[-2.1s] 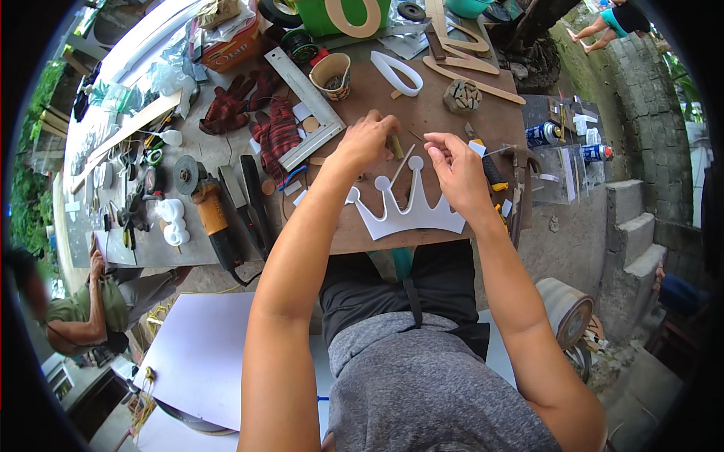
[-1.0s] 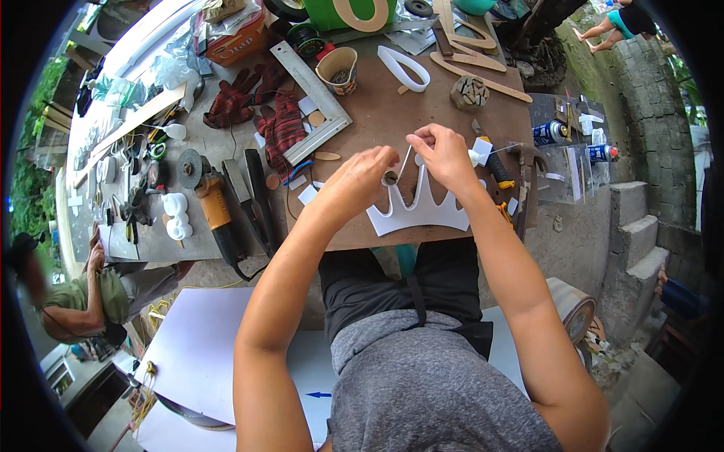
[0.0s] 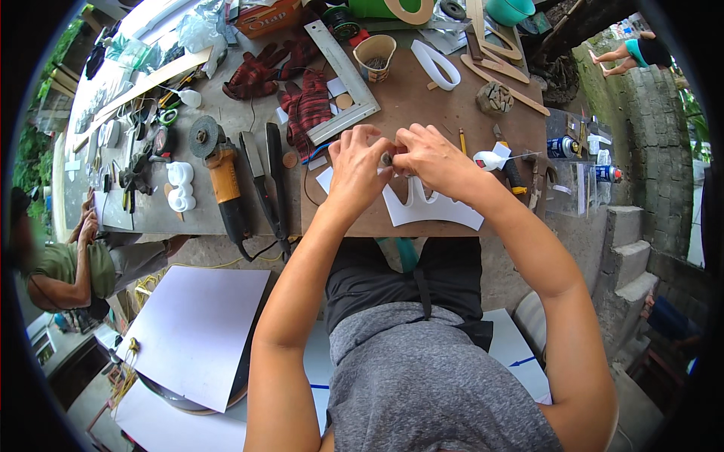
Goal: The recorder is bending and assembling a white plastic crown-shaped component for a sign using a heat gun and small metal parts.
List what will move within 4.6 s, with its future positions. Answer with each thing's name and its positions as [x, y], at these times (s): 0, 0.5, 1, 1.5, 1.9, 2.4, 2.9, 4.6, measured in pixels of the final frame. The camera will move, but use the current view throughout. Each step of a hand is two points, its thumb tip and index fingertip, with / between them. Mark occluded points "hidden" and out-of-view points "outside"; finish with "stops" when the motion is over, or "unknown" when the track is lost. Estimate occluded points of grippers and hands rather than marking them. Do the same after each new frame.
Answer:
slotted grey metal cylinder: [386, 159] [386, 157] [387, 155] [387, 153] [375, 142] [369, 133] stops
left hand: [389, 171]/[391, 151] [397, 174]/[398, 164] [399, 161]/[402, 148] [379, 163]/[381, 137] [377, 151]/[378, 133] [389, 173]/[389, 161] [400, 176]/[398, 166] [397, 177]/[393, 166]
right hand: [408, 169]/[405, 168] [428, 167]/[428, 163] [422, 159]/[425, 153] [401, 151]/[400, 144] [407, 136]/[405, 131] [404, 163]/[401, 163] [421, 175]/[422, 164] [413, 176]/[414, 159]

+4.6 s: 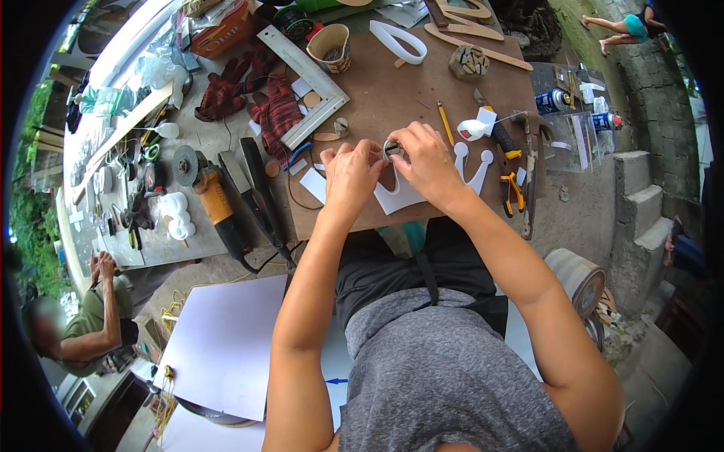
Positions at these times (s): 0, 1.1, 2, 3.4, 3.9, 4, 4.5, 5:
white plastic crown with edging strip: [412, 192] [408, 193] [418, 188] [431, 183] [428, 182] stops
yellow-handled needle-nose pliers: [511, 185] [511, 185] [511, 185] [509, 181] [477, 172] [458, 163] [421, 153] [409, 153]
left hand: [382, 163]/[376, 152] [384, 164]/[383, 157] [387, 158]/[384, 152] [387, 159]/[382, 139] [390, 158]/[386, 140] stops
right hand: [397, 159]/[394, 141] [394, 156]/[395, 131] [404, 136]/[406, 125] [503, 194]/[517, 187] [488, 191]/[495, 173] [475, 183]/[481, 169] [443, 159]/[446, 155] [434, 153]/[433, 152]

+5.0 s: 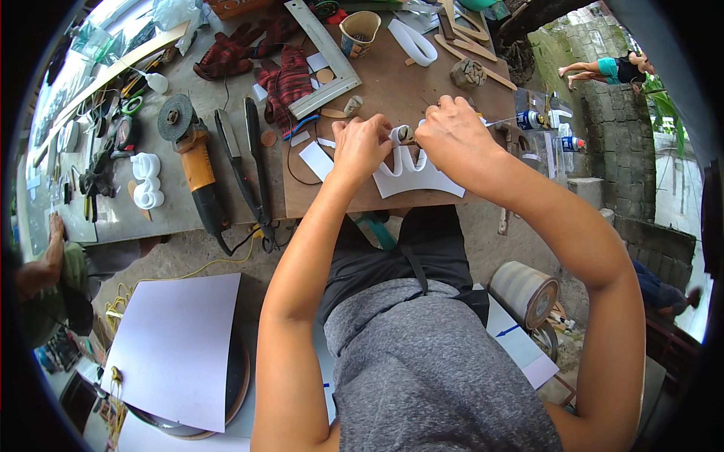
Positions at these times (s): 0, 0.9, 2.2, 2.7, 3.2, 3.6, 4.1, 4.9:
yellow-handled needle-nose pliers: [416, 140] [414, 132] [416, 136] [427, 133] [436, 131] [432, 121] [428, 121] [422, 122]
left hand: [388, 144]/[386, 129] [387, 141]/[392, 128] [397, 130]/[395, 127] [392, 131]/[390, 129] [384, 140]/[382, 138] [380, 147]/[380, 142] [380, 156]/[381, 147] [376, 143]/[369, 127]

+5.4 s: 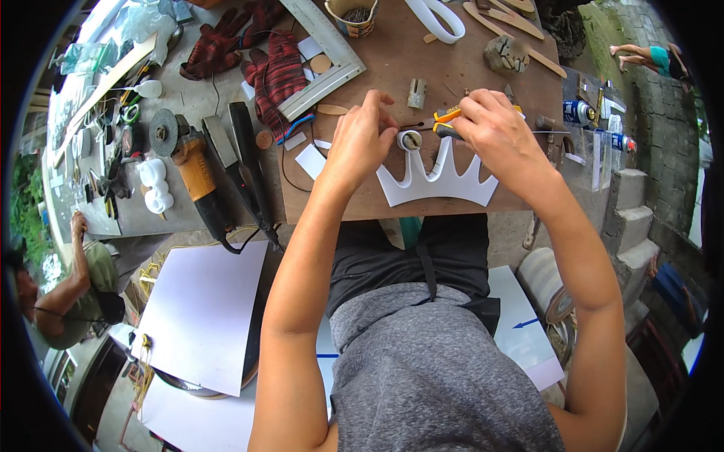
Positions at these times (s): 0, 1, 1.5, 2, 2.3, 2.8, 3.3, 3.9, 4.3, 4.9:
white plastic crown with edging strip: [434, 182] [430, 184] [434, 183] [420, 186] [420, 186] [427, 184] stops
yellow-handled needle-nose pliers: [443, 122] [454, 129] [479, 117] [453, 111] [450, 94] stops
left hand: [390, 129]/[387, 102] [393, 133]/[393, 115] [390, 134]/[393, 128] [372, 133]/[371, 124] [359, 135]/[358, 128] [363, 151]/[364, 144] [365, 146]/[368, 140] [387, 144]/[400, 133] [383, 140]/[394, 135] [392, 145]/[392, 137]
right hand: [468, 136]/[463, 127] [466, 156]/[471, 135] [479, 160]/[492, 133] [454, 154]/[463, 122] [457, 146]/[456, 121] [407, 118]/[414, 125] [403, 131]/[414, 136] [429, 109]/[428, 109] [428, 129]/[422, 128] [428, 120]/[420, 112]

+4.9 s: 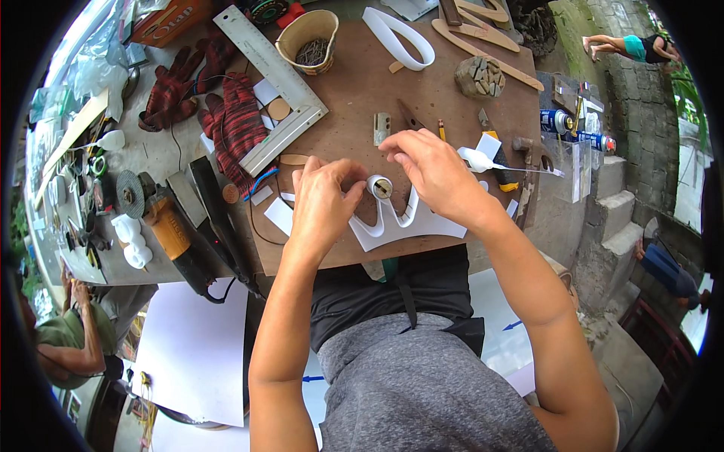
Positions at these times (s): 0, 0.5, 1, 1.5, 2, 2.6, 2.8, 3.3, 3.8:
white plastic crown with edging strip: [404, 224] [402, 225] [399, 225] [396, 227] [397, 226] [395, 226] [395, 226] [395, 226] [389, 229]
left hand: [361, 186]/[361, 177] [359, 185]/[361, 178] [344, 172]/[347, 164] [368, 175]/[370, 172] [365, 179]/[366, 160] [293, 188]/[271, 184] [308, 185]/[285, 171] [330, 184]/[303, 157] [366, 200]/[334, 153]
right hand: [397, 159]/[388, 151] [395, 183]/[391, 169] [405, 178]/[405, 165] [392, 186]/[394, 177] [389, 184]/[388, 178] [388, 187]/[392, 178] [391, 183]/[398, 169] [414, 171]/[408, 164] [390, 188]/[379, 183]

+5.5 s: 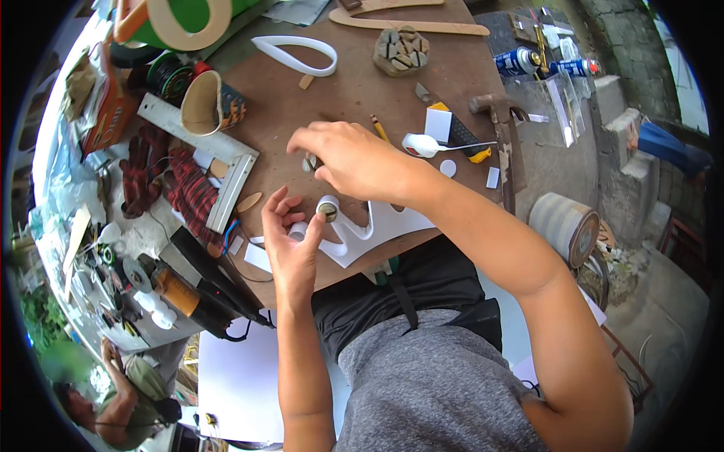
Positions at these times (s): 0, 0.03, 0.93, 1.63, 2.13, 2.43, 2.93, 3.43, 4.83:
white plastic crown with edging strip: [369, 228] [372, 228] [371, 230] [374, 230] [375, 229] [374, 231] [374, 231] [372, 236] [358, 240]
slotted brassy metal cylinder: [327, 211] [327, 212] [325, 206] [331, 203] [334, 202] [335, 201] [335, 199] [332, 194] [350, 179]
slotted grey metal cylinder: [311, 163] [314, 166] [337, 195] [330, 188] [322, 186] [319, 191] [316, 180] [312, 175] [312, 175]
left hand: [324, 216]/[287, 190] [324, 215]/[287, 190] [320, 206]/[288, 183] [329, 204]/[307, 187] [332, 202]/[301, 184] [331, 199]/[299, 180] [330, 197]/[297, 176] [328, 194]/[300, 173] [329, 225]/[300, 213]
right hand: [320, 170]/[304, 151] [324, 173]/[307, 158] [349, 189]/[333, 188] [340, 185]/[322, 188] [337, 176]/[311, 178] [333, 180]/[311, 184] [328, 172]/[309, 172] [340, 165]/[336, 154] [372, 189]/[366, 167]

